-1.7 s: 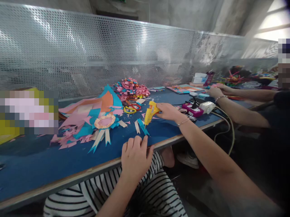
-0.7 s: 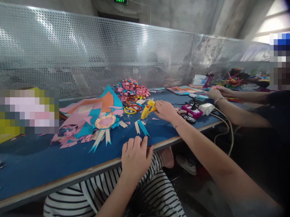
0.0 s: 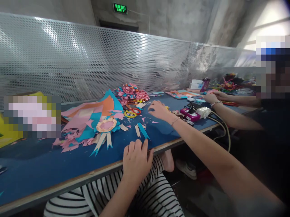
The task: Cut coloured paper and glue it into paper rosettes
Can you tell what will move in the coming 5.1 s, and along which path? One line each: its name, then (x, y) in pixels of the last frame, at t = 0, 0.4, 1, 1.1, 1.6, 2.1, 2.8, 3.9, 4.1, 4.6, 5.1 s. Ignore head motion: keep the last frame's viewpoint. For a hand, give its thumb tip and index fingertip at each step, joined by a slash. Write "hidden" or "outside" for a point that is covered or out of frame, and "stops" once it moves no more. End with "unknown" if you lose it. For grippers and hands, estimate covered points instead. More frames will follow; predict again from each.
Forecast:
beige notched paper strip: (138, 131) (138, 131) (139, 123) (143, 121) (145, 130) stops
right hand: (150, 111)/(149, 111) (138, 129)/(137, 126) (137, 119)/(137, 118) (141, 119)/(141, 117) (143, 125)/(141, 125) (142, 125)/(140, 126) (142, 127)/(140, 126) stops

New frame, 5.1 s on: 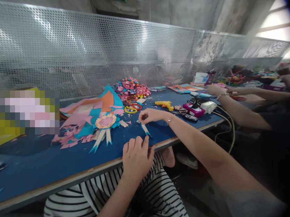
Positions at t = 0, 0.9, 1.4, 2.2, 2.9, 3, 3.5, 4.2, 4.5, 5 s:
blue notched paper strip: (144, 128) (144, 128) (144, 128) (144, 128) (144, 128) (144, 128) (144, 128) (142, 115) (135, 107) (132, 105)
beige notched paper strip: (145, 128) (144, 128) (144, 127) (144, 127) (144, 126) (144, 126) (144, 126) (141, 116) (135, 109) (133, 107)
left hand: (152, 146)/(147, 137) (151, 145)/(147, 137) (152, 146)/(147, 137) (152, 146)/(147, 137) (152, 146)/(147, 137) (152, 145)/(148, 137) (151, 145)/(147, 137) (138, 114)/(136, 112) (139, 110)/(134, 110) (138, 112)/(133, 111)
right hand: (142, 125)/(141, 123) (141, 125)/(140, 124) (143, 120)/(140, 124) (139, 123)/(137, 119) (140, 122)/(138, 118) (140, 121)/(138, 118) (141, 119)/(138, 115) (138, 109)/(136, 104) (134, 101)/(132, 94) (133, 108)/(132, 101)

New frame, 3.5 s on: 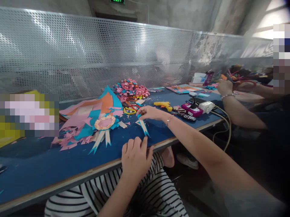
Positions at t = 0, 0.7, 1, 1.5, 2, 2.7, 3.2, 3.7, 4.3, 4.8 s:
blue notched paper strip: (143, 127) (140, 117) (133, 109) (131, 107) (128, 105) (126, 105) (128, 106) (130, 110) (134, 111) (130, 113)
beige notched paper strip: (143, 127) (140, 117) (133, 110) (132, 108) (128, 105) (127, 105) (129, 106) (131, 108) (134, 110) (130, 113)
left hand: (150, 146)/(146, 138) (136, 115)/(134, 113) (138, 111)/(133, 111) (136, 113)/(132, 112) (133, 112)/(128, 111) (133, 111)/(127, 110) (133, 113)/(129, 112) (134, 110)/(130, 114) (136, 115)/(133, 116) (134, 109)/(133, 113)
right hand: (139, 120)/(137, 116) (137, 110)/(135, 105) (133, 102)/(130, 95) (131, 109)/(130, 102) (132, 112)/(130, 103) (132, 112)/(130, 105) (131, 110)/(131, 103) (132, 110)/(131, 103) (136, 105)/(138, 98) (132, 106)/(133, 102)

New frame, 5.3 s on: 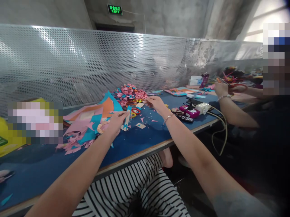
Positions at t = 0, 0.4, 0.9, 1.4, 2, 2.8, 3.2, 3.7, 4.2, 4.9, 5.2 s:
blue notched paper strip: (132, 117) (132, 119) (133, 119) (135, 122) (136, 126) (137, 136) (123, 109) (119, 114) (120, 108) stops
beige notched paper strip: (132, 118) (132, 119) (133, 119) (135, 122) (136, 126) (138, 136) (123, 110) (119, 115) (119, 111) hidden hidden
scissors with yellow and red handles: hidden hidden (127, 114) (127, 114) (127, 114) (127, 114) (127, 114) (128, 114) (135, 120) (137, 114) (134, 118)
right hand: (146, 98)/(146, 101) (134, 113)/(133, 110) (130, 116)/(133, 113) (137, 116)/(137, 111) (139, 125)/(137, 126) (143, 131)/(141, 135) (143, 108)/(144, 108) (135, 112)/(134, 111) (136, 117)/(140, 117) (132, 114)/(137, 112) (128, 120)/(134, 116)

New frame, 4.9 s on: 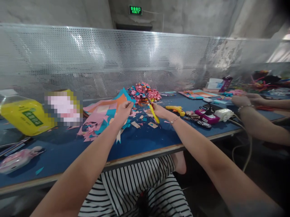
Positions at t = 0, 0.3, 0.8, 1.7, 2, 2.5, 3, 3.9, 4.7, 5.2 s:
yellow hot glue gun: (175, 109) (175, 109) (175, 109) (175, 109) (175, 109) (175, 108) (171, 100) (154, 95) (160, 92) (155, 95)
blue notched paper strip: (133, 104) (132, 104) (135, 105) (134, 105) (134, 105) (137, 106) (139, 109) (138, 110) stops
beige notched paper strip: hidden hidden hidden hidden (134, 106) (136, 107) (138, 109) (137, 111) stops
scissors with yellow and red handles: (152, 111) (149, 115) (149, 115) (151, 113) (152, 117) (154, 117) stops
left hand: (134, 103)/(134, 107) (132, 102)/(133, 106) (135, 103)/(135, 109) (136, 103)/(135, 109) (136, 105)/(136, 108) (140, 107)/(138, 108) (142, 109)/(140, 111) (143, 108)/(141, 110) (141, 109)/(140, 110) (143, 109)/(141, 111)
right hand: (145, 111)/(149, 110) (140, 116)/(146, 113) (140, 115)/(145, 114) (143, 110)/(149, 112) (148, 114)/(153, 114) (172, 111)/(177, 110) (169, 104)/(171, 103) (159, 100)/(158, 95) (160, 100)/(164, 95) (160, 100)/(160, 96)

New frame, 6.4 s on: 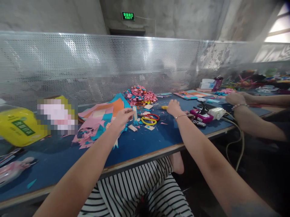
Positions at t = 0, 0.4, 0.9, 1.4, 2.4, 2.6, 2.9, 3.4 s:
blue notched paper strip: (135, 116) (138, 116) (145, 113) (146, 112) (137, 114) stops
beige notched paper strip: (135, 115) (138, 115) (145, 112) (146, 112) (136, 114) (135, 113) (137, 114) (138, 114)
pink, beige and blue paper rosette: (111, 126) (111, 126) (115, 128) (116, 119) (125, 104) (122, 101) (125, 102) (125, 103)
left hand: (138, 112)/(134, 112) (140, 112)/(136, 113) (113, 126)/(113, 122) (118, 114)/(116, 106) (127, 104)/(119, 104) (124, 101)/(116, 103) (126, 102)/(118, 103) (127, 102)/(118, 102)
right hand: (162, 106)/(165, 105) (136, 115)/(141, 115) (144, 112)/(146, 112) (144, 111)/(146, 110) (136, 116)/(133, 112) (134, 115)/(132, 111) (135, 113)/(133, 108) (135, 112)/(134, 109)

